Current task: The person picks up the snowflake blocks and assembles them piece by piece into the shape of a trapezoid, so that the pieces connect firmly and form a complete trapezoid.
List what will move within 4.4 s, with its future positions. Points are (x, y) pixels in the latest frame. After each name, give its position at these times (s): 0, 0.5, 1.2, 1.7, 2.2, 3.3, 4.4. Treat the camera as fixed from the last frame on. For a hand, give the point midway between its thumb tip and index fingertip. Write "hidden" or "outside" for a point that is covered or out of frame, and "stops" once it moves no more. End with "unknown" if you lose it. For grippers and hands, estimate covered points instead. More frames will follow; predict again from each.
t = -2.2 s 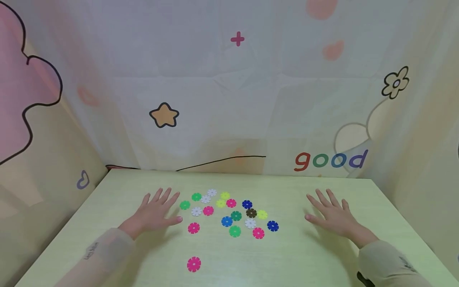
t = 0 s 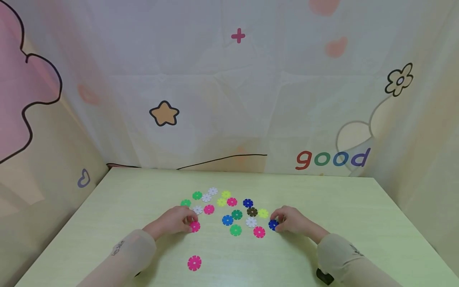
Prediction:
pink snowflake block: (194, 226) (195, 226) (206, 217) (219, 219) (227, 221) (232, 228) (213, 219)
dark blue snowflake block: (274, 226) (277, 223) (265, 218) (249, 218) (241, 221) (241, 228) (221, 221)
left hand: (203, 222) (201, 221) (212, 214) (225, 217) (232, 218) (236, 225) (219, 217)
right hand: (273, 219) (277, 217) (266, 210) (250, 209) (243, 212) (243, 219) (259, 220)

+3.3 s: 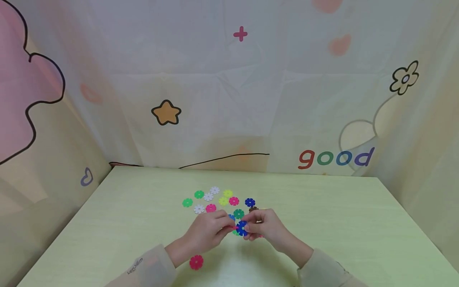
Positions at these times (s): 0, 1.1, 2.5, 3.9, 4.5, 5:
pink snowflake block: (234, 227) (214, 219) (210, 221) (211, 221) (217, 221) (221, 224)
dark blue snowflake block: (242, 228) (223, 220) (219, 222) (218, 221) (225, 223) (229, 225)
pink snowflake block: (261, 232) (261, 232) (262, 234) (268, 232) (257, 218) (247, 222)
left hand: (238, 225) (221, 217) (216, 218) (215, 218) (221, 219) (226, 220)
right hand: (245, 218) (261, 220) (261, 230) (267, 227) (257, 213) (248, 217)

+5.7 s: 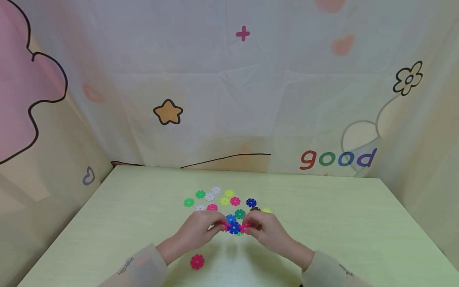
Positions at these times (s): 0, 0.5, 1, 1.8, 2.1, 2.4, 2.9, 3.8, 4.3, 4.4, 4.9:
pink snowflake block: (225, 227) (227, 232) (229, 233) (218, 228) (185, 212) (174, 212) (175, 215) (183, 219) (184, 219) (184, 219) (191, 221)
dark blue snowflake block: (234, 227) (235, 232) (236, 233) (229, 228) (195, 211) (184, 210) (185, 213) (192, 219) (194, 219) (194, 219) (201, 221)
pink snowflake block: (245, 227) (245, 231) (245, 232) (239, 227) (205, 210) (194, 208) (194, 212) (202, 219) (203, 220) (203, 220) (211, 221)
pink snowflake block: (197, 261) (197, 261) (197, 261) (197, 261) (197, 261) (197, 261) (204, 256) (225, 251) stops
light green snowflake block: (240, 232) (240, 232) (240, 232) (240, 232) (240, 232) (240, 232) (240, 232) (240, 232) (238, 229) (239, 229) (241, 222)
left hand: (231, 223) (233, 227) (234, 227) (233, 225) (203, 210) (193, 207) (193, 211) (200, 215) (201, 216) (201, 216) (208, 218)
right hand: (246, 224) (246, 226) (246, 227) (241, 221) (227, 233) (212, 252) (212, 262) (239, 228) (241, 224) (241, 224) (244, 215)

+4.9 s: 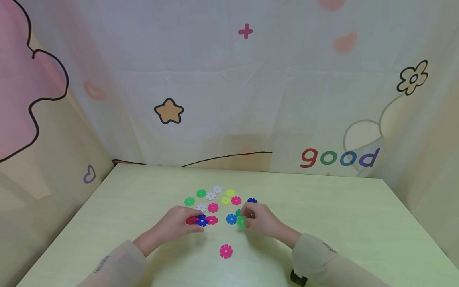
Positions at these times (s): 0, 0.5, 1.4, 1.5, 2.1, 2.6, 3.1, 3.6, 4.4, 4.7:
pink snowflake block: (192, 221) (201, 222) (209, 226) (211, 228) (214, 227) hidden hidden hidden hidden hidden
dark blue snowflake block: (202, 221) (211, 221) (219, 226) (220, 228) (223, 227) (212, 228) (192, 216) (191, 219) (195, 222) (202, 224)
pink snowflake block: (212, 221) (221, 221) (229, 226) (230, 227) (233, 226) (222, 225) (202, 216) (201, 218) (206, 221) (213, 223)
pink snowflake block: (226, 251) (226, 251) (226, 251) (226, 251) (226, 251) (226, 251) (226, 251) (225, 251) (241, 236) (240, 222)
light green snowflake block: (242, 222) (237, 221) (239, 227) (239, 227) (243, 226) (233, 226) (211, 216) (211, 219) (216, 223) (223, 225)
left hand: (209, 217) (218, 219) (225, 225) (226, 225) (235, 224) (229, 224) (210, 215) (210, 217) (214, 220) (221, 222)
right hand: (245, 215) (241, 213) (241, 216) (242, 216) (245, 217) (239, 214) (230, 234) (227, 244) (242, 230) (242, 218)

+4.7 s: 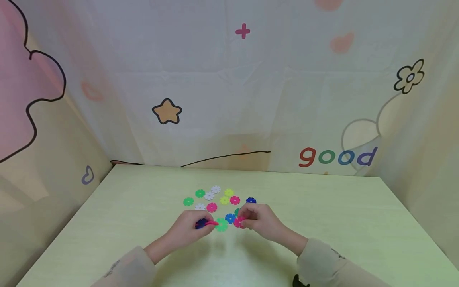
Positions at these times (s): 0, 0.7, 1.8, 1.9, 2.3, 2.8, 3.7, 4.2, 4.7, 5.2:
pink snowflake block: (212, 223) (217, 224) (223, 234) (223, 235) (213, 230) (210, 230) (209, 229) (210, 226) (214, 228) (216, 231)
pink snowflake block: (239, 222) (238, 226) (240, 229) (241, 229) (229, 224) (226, 224) (225, 224) (227, 221) (232, 222) (234, 224)
light green snowflake block: (222, 225) (227, 226) (232, 233) (232, 233) (220, 228) (217, 228) (217, 227) (219, 225) (223, 225) (225, 228)
yellow snowflake block: (267, 211) (267, 211) (267, 211) (267, 211) (267, 211) (267, 211) (270, 211) (265, 206) (251, 217) (246, 221)
left hand: (220, 222) (226, 223) (240, 231) (240, 233) (229, 226) (225, 226) (225, 227) (226, 225) (230, 225) (232, 226)
right hand: (241, 217) (239, 221) (242, 225) (241, 225) (257, 206) (264, 206) (270, 208) (266, 201) (250, 211) (247, 213)

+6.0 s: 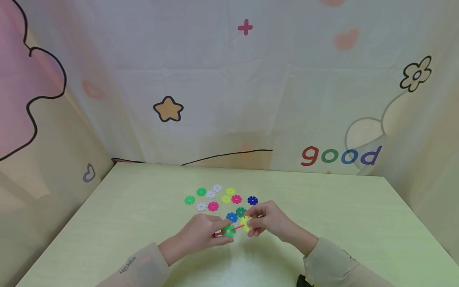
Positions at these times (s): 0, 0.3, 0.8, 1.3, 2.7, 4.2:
pink snowflake block: (219, 234) (219, 233) (220, 236) hidden (207, 237) (205, 236)
pink snowflake block: (239, 227) (239, 226) (236, 227) (234, 231) (217, 218) (215, 218)
light green snowflake block: (229, 231) (229, 230) (228, 231) (226, 234) (214, 229) (211, 228)
yellow snowflake block: (247, 223) (247, 222) (244, 222) (241, 227) (221, 210) (218, 209)
brown snowflake block: hidden hidden hidden hidden (255, 209) (260, 218)
left hand: (235, 231) (237, 228) (237, 227) (244, 225) (225, 208) (223, 207)
right hand: (247, 216) (247, 215) (246, 214) (244, 218) (256, 210) (261, 213)

